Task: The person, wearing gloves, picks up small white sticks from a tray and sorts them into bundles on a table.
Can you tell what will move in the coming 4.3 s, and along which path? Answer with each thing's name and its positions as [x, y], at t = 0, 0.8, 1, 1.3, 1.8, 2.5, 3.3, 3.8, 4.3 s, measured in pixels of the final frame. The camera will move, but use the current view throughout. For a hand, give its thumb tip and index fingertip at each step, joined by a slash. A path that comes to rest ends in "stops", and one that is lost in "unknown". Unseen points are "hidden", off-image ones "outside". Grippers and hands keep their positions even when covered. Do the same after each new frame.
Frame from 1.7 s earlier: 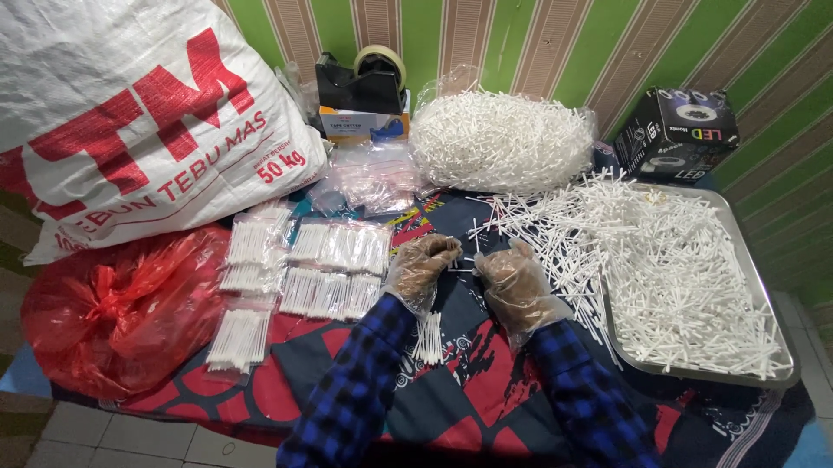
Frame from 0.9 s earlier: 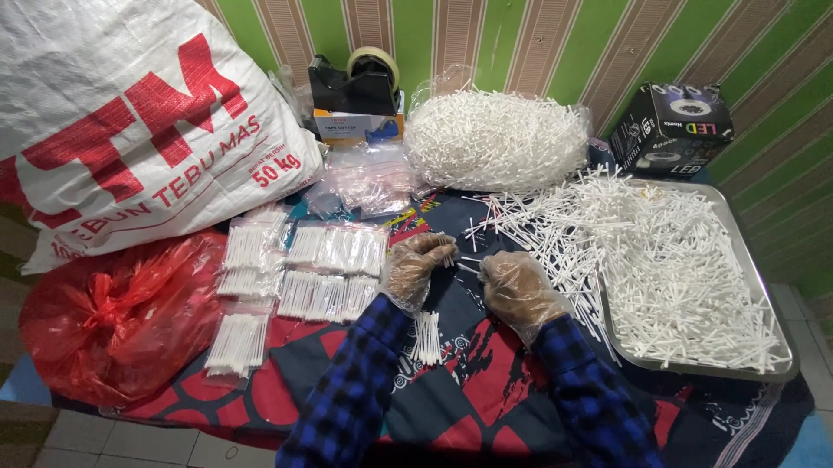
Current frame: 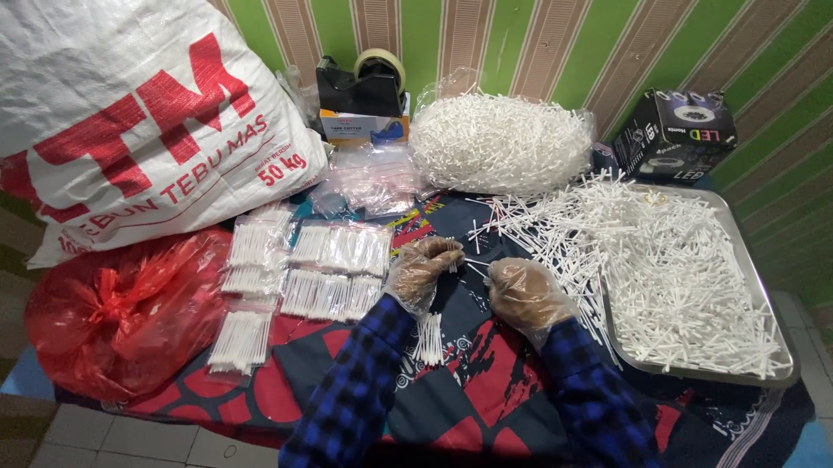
left hand: [464, 253]/[464, 245] [480, 260]/[485, 256] [478, 259]/[481, 255] [471, 258]/[473, 247] [465, 249]/[461, 242] [477, 260]/[486, 255] [475, 266]/[481, 258] [455, 256]/[472, 256] [461, 260]/[465, 236]
right hand: [496, 271]/[498, 285] [530, 301]/[527, 307] [531, 312]/[528, 317] [543, 322]/[538, 324] [501, 262]/[493, 260] [473, 254]/[475, 251] [478, 249]/[478, 229] [482, 270]/[461, 254] [472, 275]/[473, 260]

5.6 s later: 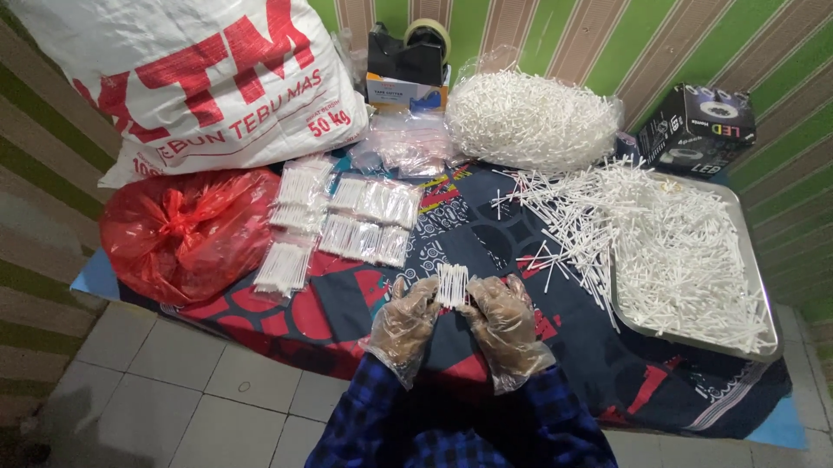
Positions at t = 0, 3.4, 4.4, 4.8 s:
small clear plastic bag: hidden [439, 135] [493, 200] [483, 198]
left hand: [412, 300]/[432, 284] [437, 139]/[431, 117] [497, 203]/[504, 190] [475, 202]/[483, 202]
right hand: [458, 307]/[468, 283] [442, 150]/[442, 140] [488, 195]/[489, 192] [496, 197]/[488, 189]

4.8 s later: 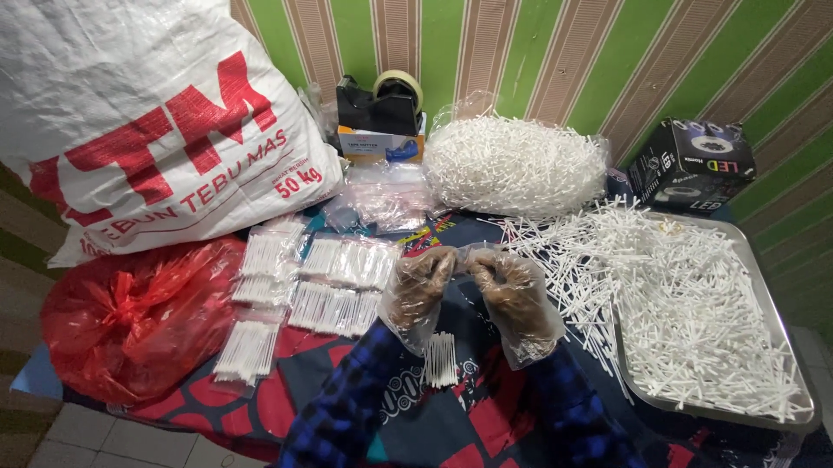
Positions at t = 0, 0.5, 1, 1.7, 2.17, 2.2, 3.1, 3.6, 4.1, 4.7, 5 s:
small clear plastic bag: [462, 261] [458, 259] [447, 265] [461, 271] [440, 282] [440, 281] [424, 288] [426, 290] [421, 295] [429, 295] [430, 293]
left hand: [455, 263]/[463, 263] [458, 250]/[458, 245] [452, 232]/[443, 247] [446, 273]/[460, 258] [415, 285]/[418, 282] [413, 285]/[413, 285] [395, 280]/[392, 284] [395, 276]/[393, 279] [391, 262]/[390, 269] [384, 260]/[379, 261] [386, 268]/[383, 271]
right hand: [475, 263]/[465, 255] [451, 266]/[453, 262] [456, 264]/[443, 258] [473, 281]/[470, 277] [467, 282]/[457, 287] [469, 286]/[460, 285] [441, 362]/[460, 358] [448, 342]/[457, 337] [455, 337]/[455, 331] [461, 332]/[459, 329] [458, 318]/[460, 317]

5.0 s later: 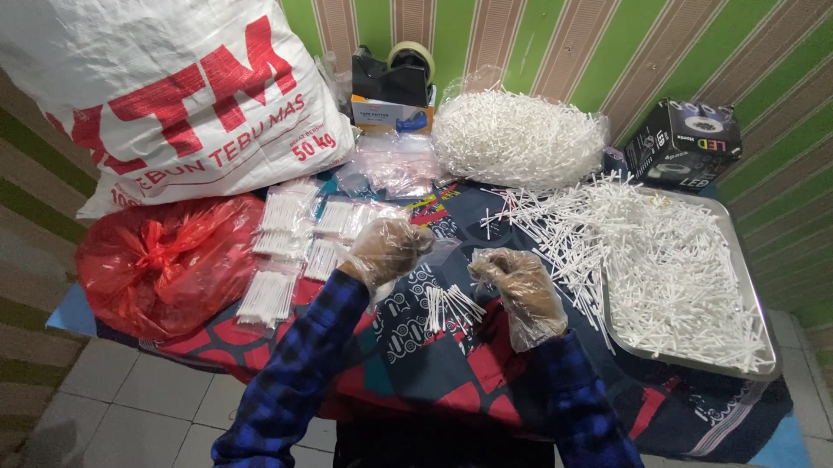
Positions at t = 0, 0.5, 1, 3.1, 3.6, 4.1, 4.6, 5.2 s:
small clear plastic bag: [439, 247] [441, 248] [443, 248] [454, 256] [458, 253] [439, 256] [432, 252] [444, 256]
small bunch of cotton swabs: [479, 266] [482, 287] hidden [470, 247] hidden hidden hidden hidden
small bunch of cotton swabs: hidden hidden hidden hidden hidden hidden [470, 270] [485, 251]
left hand: [399, 223]/[396, 226] [418, 246]/[420, 251] [414, 211]/[417, 219] [432, 247]/[434, 252] [440, 242]/[437, 234] [418, 242]/[419, 250] [407, 243]/[415, 244] [422, 244]/[430, 247]
right hand: [465, 266]/[466, 266] [482, 284]/[480, 281] [490, 288]/[490, 283] [482, 257]/[481, 237] [477, 263]/[477, 245] [478, 301]/[474, 301] [462, 277]/[467, 285] [479, 258]/[474, 253]

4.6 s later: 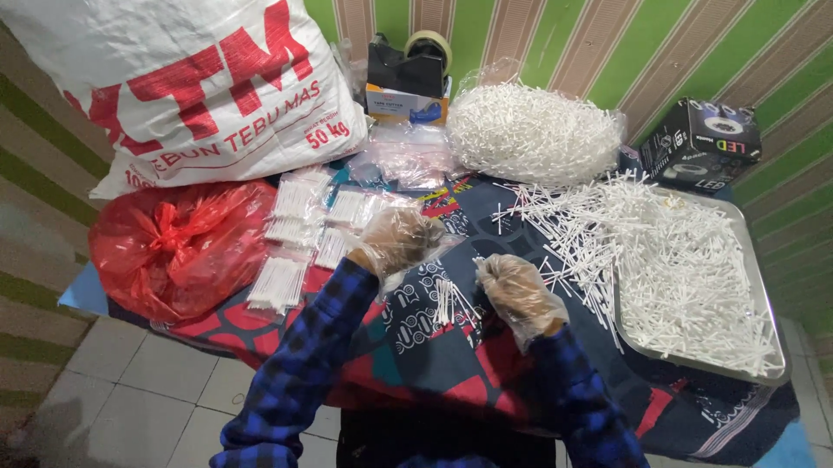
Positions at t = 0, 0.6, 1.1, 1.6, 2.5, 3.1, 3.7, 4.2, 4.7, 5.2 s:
small clear plastic bag: [444, 243] [455, 247] [467, 254] [469, 251] [470, 250] [469, 250] [471, 253] [466, 254] [463, 252] [462, 248]
small bunch of cotton swabs: [480, 263] [498, 243] [485, 232] [473, 234] [486, 240] hidden hidden hidden hidden hidden
left hand: [418, 233]/[427, 235] [434, 235]/[442, 238] [449, 236]/[456, 241] [451, 235]/[456, 239] [446, 230]/[451, 240] [445, 230]/[454, 236] [453, 234]/[455, 243] [445, 233]/[451, 244] [431, 229]/[447, 235] [440, 233]/[446, 236]
right hand: [472, 270]/[476, 278] [492, 250]/[487, 245] [491, 239]/[487, 231] [478, 238]/[475, 234] [515, 243]/[510, 217] [521, 235]/[485, 223] [516, 232]/[512, 213] [483, 233]/[482, 213] [477, 239]/[484, 213] [474, 250]/[477, 231]

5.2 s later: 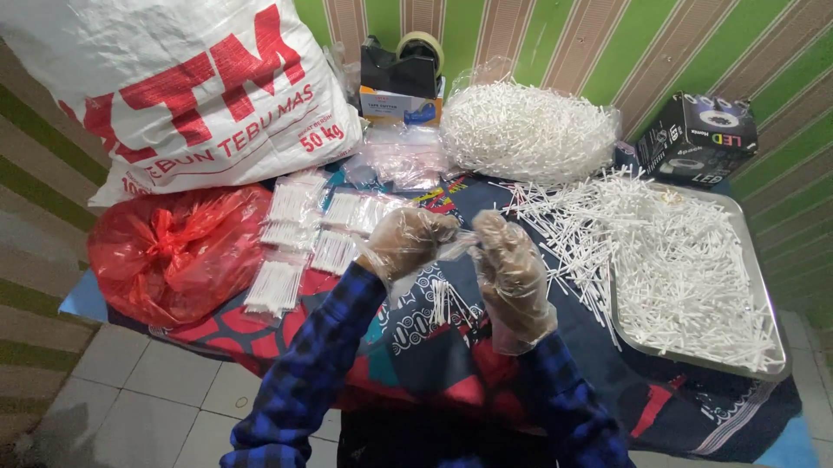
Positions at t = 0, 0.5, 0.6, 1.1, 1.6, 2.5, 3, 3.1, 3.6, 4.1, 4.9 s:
small clear plastic bag: [458, 246] [441, 241] [440, 239] [434, 243] [447, 245] [474, 269] [473, 267] [473, 268] [478, 253] [481, 253] [486, 256]
small bunch of cotton swabs: hidden hidden hidden hidden [473, 264] [488, 229] [483, 240] [482, 241] [491, 246] [495, 245] [498, 247]
left hand: [436, 232]/[442, 234] [422, 230]/[427, 234] [421, 230]/[426, 235] [416, 231]/[419, 238] [431, 235]/[432, 245] [475, 253]/[470, 253] [465, 251]/[463, 255] [472, 251]/[469, 255] [488, 252]/[480, 255] [472, 248]/[467, 255] [460, 240]/[460, 251]
right hand: [469, 248]/[471, 228] [436, 302]/[457, 289] [438, 297]/[462, 284] [452, 275]/[458, 283] [465, 271]/[463, 272] [495, 227]/[491, 229] [511, 247]/[501, 237] [503, 255]/[498, 235] [497, 239]/[495, 231] [500, 238]/[503, 230] [520, 245]/[505, 226]

